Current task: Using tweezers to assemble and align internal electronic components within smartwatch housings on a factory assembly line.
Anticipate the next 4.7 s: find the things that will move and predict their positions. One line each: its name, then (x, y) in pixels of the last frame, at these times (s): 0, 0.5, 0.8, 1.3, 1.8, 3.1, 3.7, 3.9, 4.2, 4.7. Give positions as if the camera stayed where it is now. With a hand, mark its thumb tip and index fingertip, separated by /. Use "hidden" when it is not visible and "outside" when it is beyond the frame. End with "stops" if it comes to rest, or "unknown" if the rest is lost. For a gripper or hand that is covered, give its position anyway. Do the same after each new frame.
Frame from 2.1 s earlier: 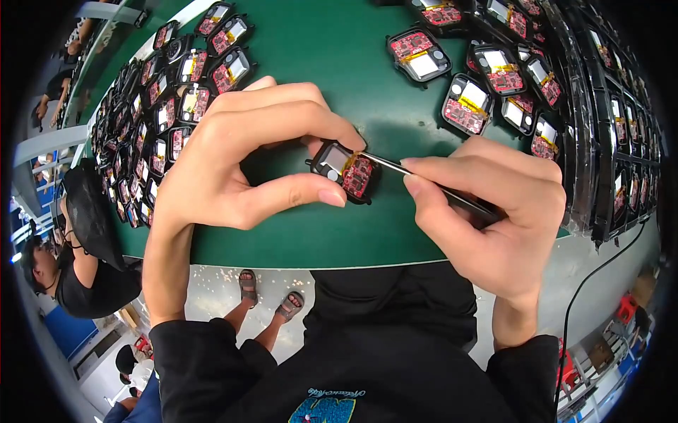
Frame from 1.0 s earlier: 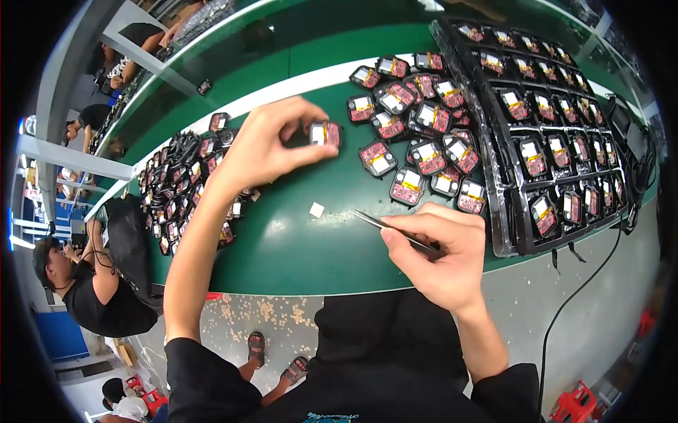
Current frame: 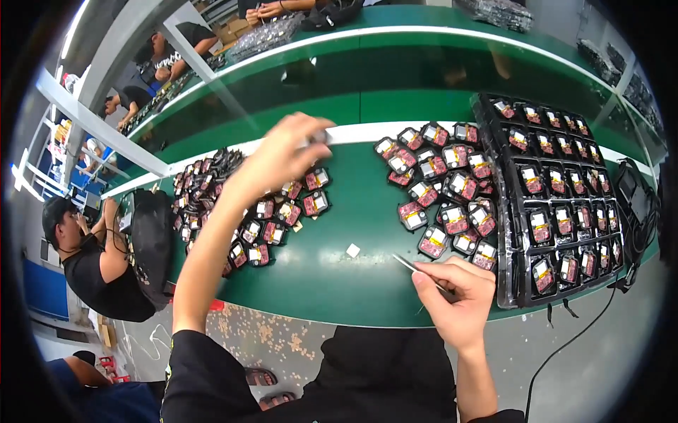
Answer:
metal tweezers: (424, 276) (424, 260) (421, 275) (413, 270) (413, 270) (409, 277) (414, 276) (415, 282) (418, 276) (422, 272)
black smartwatch housing with red board: (318, 139) (369, 249) (378, 261) (374, 262) (373, 260) (367, 266) (367, 264) (369, 266) (372, 238) hidden
left hand: (323, 154)/(328, 133) (358, 267)/(374, 231) (360, 278)/(381, 244) (357, 278)/(379, 245) (358, 279)/(379, 241) (352, 283)/(370, 254) (351, 281)/(370, 250) (358, 287)/(376, 252) (366, 256)/(377, 221) (358, 146)/(355, 122)
right hand: (416, 275)/(418, 263) (427, 269)/(429, 254) (419, 276)/(418, 264) (412, 271)/(411, 261) (412, 271)/(409, 258) (407, 276)/(402, 264) (408, 275)/(406, 265) (408, 279)/(408, 268) (412, 274)/(411, 263) (414, 270)/(414, 259)

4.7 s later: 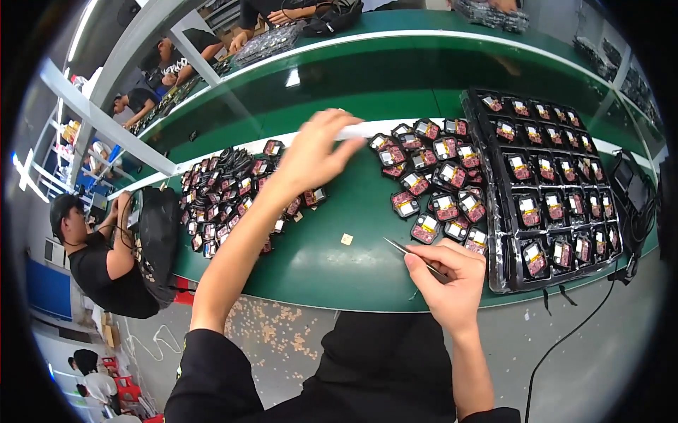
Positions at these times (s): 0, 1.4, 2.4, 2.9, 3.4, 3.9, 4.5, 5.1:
left hand: (359, 144)/(355, 123) (356, 271)/(377, 225) (360, 277)/(375, 238) (361, 275)/(374, 235) (355, 278)/(371, 238) (356, 280)/(372, 240) (358, 282)/(372, 243) (353, 277)/(369, 243)
right hand: (409, 257)/(409, 246) (416, 259)/(416, 244) (412, 268)/(407, 257) (412, 267)/(406, 251) (409, 266)/(404, 254) (408, 268)/(403, 258) stops

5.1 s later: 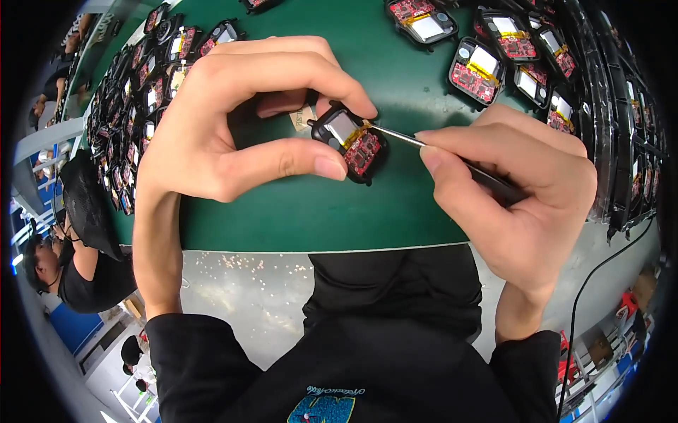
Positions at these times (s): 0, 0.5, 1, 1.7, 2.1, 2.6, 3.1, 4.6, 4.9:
left hand: (331, 191)/(349, 107) (333, 193)/(344, 105) (332, 198)/(342, 106) (326, 193)/(337, 102) (324, 193)/(337, 101) (335, 191)/(344, 97) (335, 191)/(340, 98) (336, 180)/(352, 100) (332, 180)/(347, 97)
right hand: (444, 160)/(434, 141) (438, 157)/(431, 144) (434, 148)/(423, 132) (438, 157)/(425, 139) (444, 157)/(432, 135) (449, 159)/(439, 134) (438, 155)/(428, 133) (442, 164)/(435, 135) (445, 159)/(435, 134)

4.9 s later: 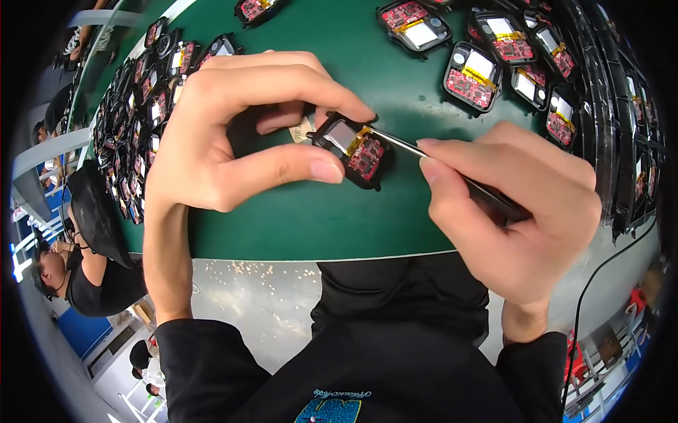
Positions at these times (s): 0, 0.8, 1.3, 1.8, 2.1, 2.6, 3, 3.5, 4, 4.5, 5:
metal tweezers: (442, 171) (440, 173) (444, 178) (443, 176) (461, 157) (469, 163) (452, 150) (452, 154) (477, 156) (456, 151) (439, 161)
black smartwatch housing with red board: (352, 150) (349, 155) (351, 158) (352, 156) (363, 148) (354, 123) outside outside outside outside hidden
black smartwatch housing with red board: hidden hidden hidden hidden hidden outside outside outside (332, 34) (350, 140) (346, 144)
left hand: (334, 193)/(347, 108) (329, 201)/(348, 121) (332, 201)/(350, 124) (332, 202)/(353, 122) (338, 189)/(367, 106) (345, 159)/(351, 89) outside outside (319, 89)/(359, 14) (343, 185)/(362, 106) (344, 196)/(356, 111)
right hand: (447, 168)/(436, 144) (441, 170)/(429, 153) (442, 174)/(432, 157) (443, 171)/(432, 155) (460, 155)/(457, 133) (452, 155)/(454, 133) (442, 146)/(440, 122) (441, 149)/(440, 130) (462, 154)/(463, 129) (453, 158)/(454, 129) (435, 161)/(430, 143)

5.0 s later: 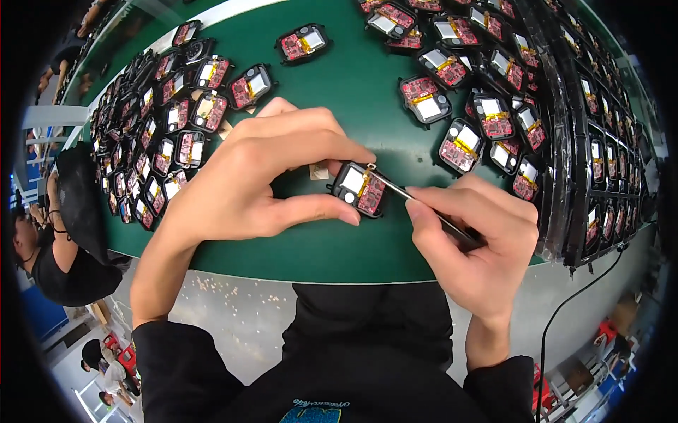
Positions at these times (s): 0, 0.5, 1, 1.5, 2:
black smartwatch housing with red board: (359, 189) (358, 187) (351, 193) (350, 199) (349, 201)
left hand: (342, 229)/(363, 160) (340, 225)/(357, 157) (330, 233)/(355, 162) (329, 243)/(352, 170) (333, 242)/(353, 171)

